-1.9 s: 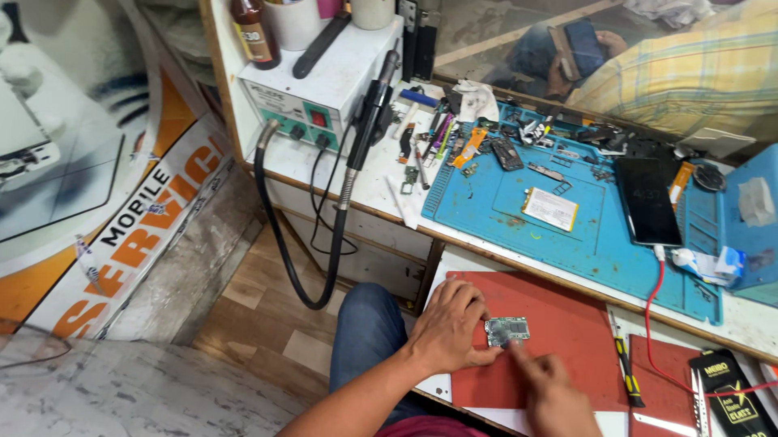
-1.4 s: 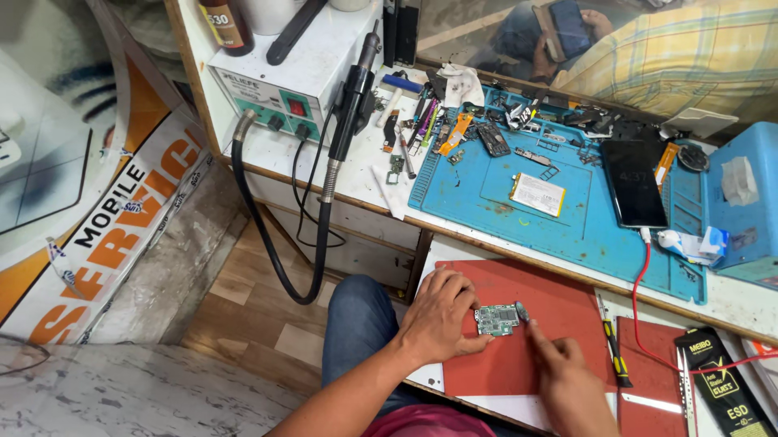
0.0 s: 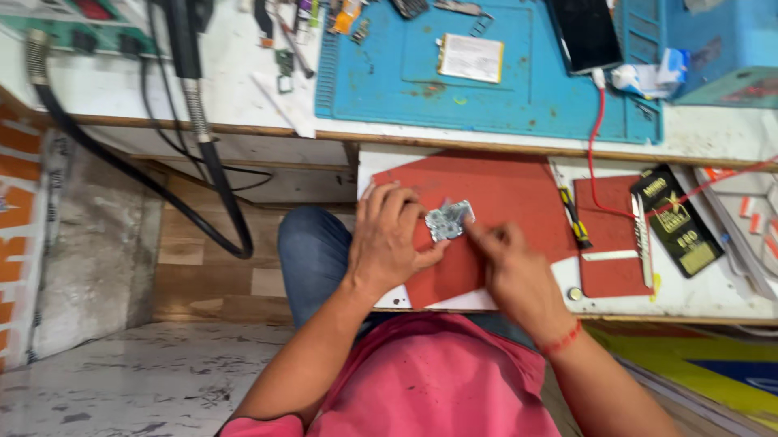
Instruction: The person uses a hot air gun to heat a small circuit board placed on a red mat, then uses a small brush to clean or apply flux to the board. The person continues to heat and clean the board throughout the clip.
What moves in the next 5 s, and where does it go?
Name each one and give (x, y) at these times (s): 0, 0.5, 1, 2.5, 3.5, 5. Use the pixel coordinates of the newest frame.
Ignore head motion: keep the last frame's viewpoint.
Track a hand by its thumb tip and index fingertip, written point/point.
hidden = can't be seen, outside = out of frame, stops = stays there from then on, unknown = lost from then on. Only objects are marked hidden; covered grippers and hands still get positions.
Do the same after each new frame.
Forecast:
purple toothbrush: (469, 227) (472, 221) (460, 235) (461, 246) stops
left hand: (439, 245)/(419, 214) (439, 244)/(418, 217) (440, 246)/(422, 218) (446, 260)/(424, 221) (442, 256)/(419, 222) (437, 255)/(417, 226)

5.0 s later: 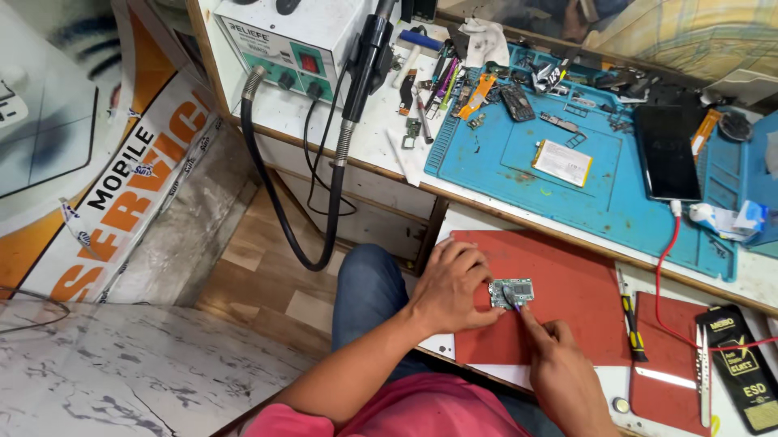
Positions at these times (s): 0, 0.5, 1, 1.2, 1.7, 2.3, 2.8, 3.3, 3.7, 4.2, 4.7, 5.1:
small green circuit board: (511, 293) (517, 299) (516, 291) (513, 290) (515, 283) (512, 288) (513, 292) (516, 291) (511, 289) (507, 277) stops
purple toothbrush: (521, 311) (512, 320) (510, 309) (515, 307) (509, 306) (528, 300) (508, 309) (512, 311) (531, 298) (510, 297) (509, 299) (518, 292)
left hand: (498, 311)/(486, 278) (499, 314)/(490, 280) (500, 312)/(491, 277) (499, 308)/(491, 275) (495, 301)/(489, 268) (499, 311)/(489, 278) (497, 311)/(487, 277) (498, 309)/(486, 276) (500, 311)/(488, 276) (497, 307)/(485, 269) (492, 295)/(486, 262) (493, 293)/(486, 259)
right hand: (544, 350)/(529, 306) (543, 358)/(517, 307) (533, 348)/(512, 304) (536, 344)/(517, 299) (531, 346)/(514, 303) (546, 338)/(530, 297) (530, 350)/(512, 304) (529, 345)/(514, 303) (547, 335)/(534, 298) (538, 350)/(515, 301) (531, 336)/(516, 295) (544, 339)/(520, 292)

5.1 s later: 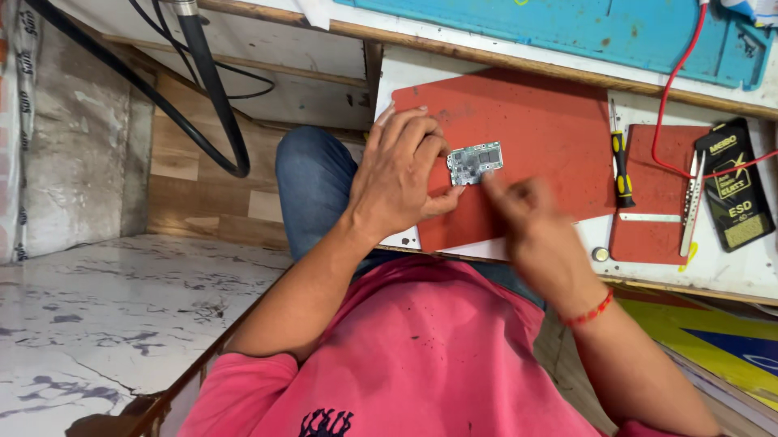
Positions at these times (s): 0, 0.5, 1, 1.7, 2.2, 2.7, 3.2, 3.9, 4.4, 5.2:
purple toothbrush: (487, 181) (477, 192) (473, 183) (505, 172) (501, 173) (498, 178) (485, 183) (491, 179) (488, 182) (486, 184)
right hand: (523, 228)/(490, 180) (513, 226)/(480, 184) (512, 222)/(478, 178) (523, 225)/(507, 179) (525, 221)/(504, 175) (522, 222)/(501, 178) (518, 221)/(488, 176) (524, 223)/(497, 177) (527, 224)/(492, 178) (521, 226)/(490, 179)

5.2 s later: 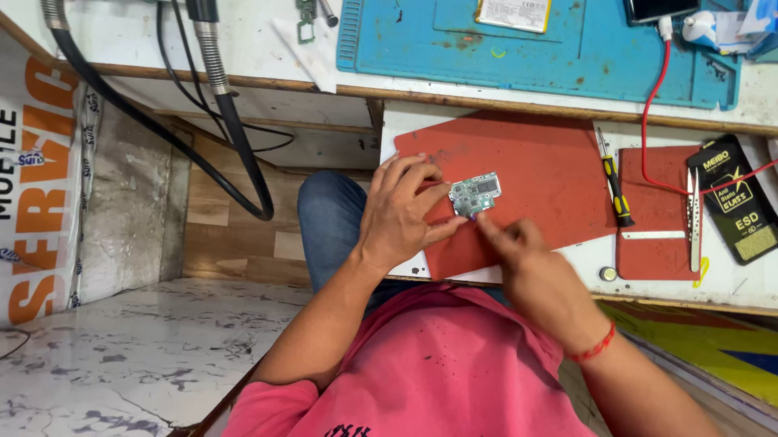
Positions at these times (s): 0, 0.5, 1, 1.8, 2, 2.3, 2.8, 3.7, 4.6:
small green circuit board: (475, 194) (472, 195) (458, 208) (459, 201) (460, 201) (453, 205) (459, 214) stops
purple toothbrush: (479, 218) (488, 210) (481, 201) (486, 203) (470, 217) (479, 200) (489, 215) (497, 216) (485, 211)
left hand: (458, 226)/(444, 192) (459, 224)/(444, 192) (358, 182)/(397, 153) (453, 237)/(442, 192) (452, 229)/(437, 186) (452, 234)/(433, 193) (451, 245)/(430, 206) stops
right hand: (515, 257)/(482, 214) (520, 253)/(487, 201) (495, 232)/(487, 203) (506, 245)/(485, 205) (503, 251)/(471, 210) (506, 240)/(482, 198) (498, 239)/(489, 207) (498, 237)/(490, 192) (504, 248)/(486, 212)

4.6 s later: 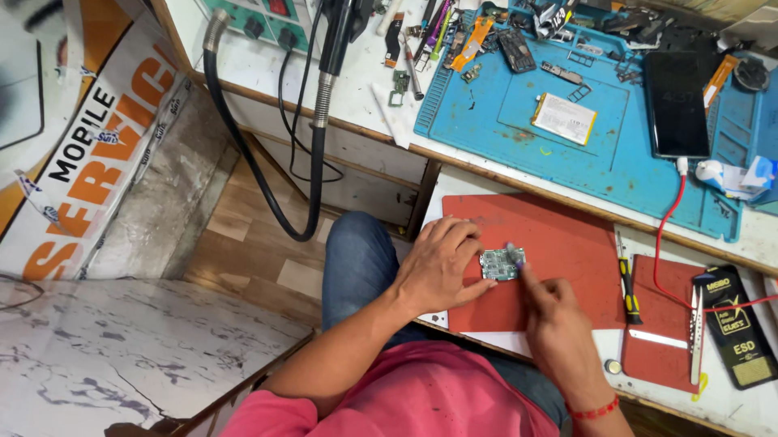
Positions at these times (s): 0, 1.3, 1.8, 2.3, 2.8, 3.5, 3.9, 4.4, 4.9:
purple toothbrush: (524, 269) (521, 267) (530, 253) (530, 257) (516, 265) (517, 264) (510, 273) (510, 270) (530, 263)
left hand: (492, 288)/(478, 249) (492, 273)/(485, 244) (488, 275)/(484, 244) (491, 279)/(486, 245) (490, 279)/(487, 243) (492, 276)/(486, 241) (489, 276)/(488, 232) (490, 273)/(489, 233) (493, 274)/(485, 240)
right hand: (535, 306)/(524, 270) (540, 308)/(520, 263) (540, 301)/(529, 251) (541, 303)/(532, 256) (533, 311)/(518, 267) (537, 302)/(519, 260) (523, 308)/(507, 257) (528, 302)/(508, 252) (541, 300)/(532, 264)

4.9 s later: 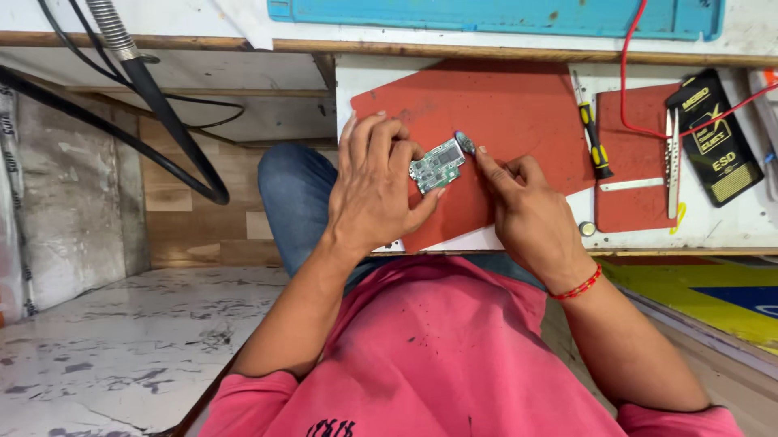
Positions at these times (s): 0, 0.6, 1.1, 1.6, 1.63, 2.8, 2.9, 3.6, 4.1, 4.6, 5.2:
small green circuit board: (436, 166) (446, 157) (442, 161) (443, 169) (443, 169) (439, 164) (441, 164) (441, 158) (476, 189) (498, 175) (495, 171)
purple toothbrush: (480, 155) (447, 183) (444, 179) (447, 184) (450, 181) (454, 173) (460, 175) (457, 183) (527, 170) (566, 176) (509, 180)
left hand: (440, 184)/(417, 148) (435, 187)/(414, 150) (432, 191)/(405, 157) (434, 200)/(408, 168) (434, 199)/(408, 168) (432, 190)/(404, 162) (432, 190)/(405, 160) (429, 187)/(405, 155) (464, 214)/(442, 174) (484, 204)/(462, 169) (484, 204)/(458, 166)
right hand: (501, 193)/(481, 157) (482, 214)/(448, 173) (481, 215)/(444, 173) (482, 211)/(448, 172) (485, 207)/(454, 167) (489, 203)/(453, 166) (490, 198)/(455, 161) (492, 213)/(451, 167) (534, 195)/(524, 155) (573, 207)/(568, 164) (544, 216)/(509, 176)

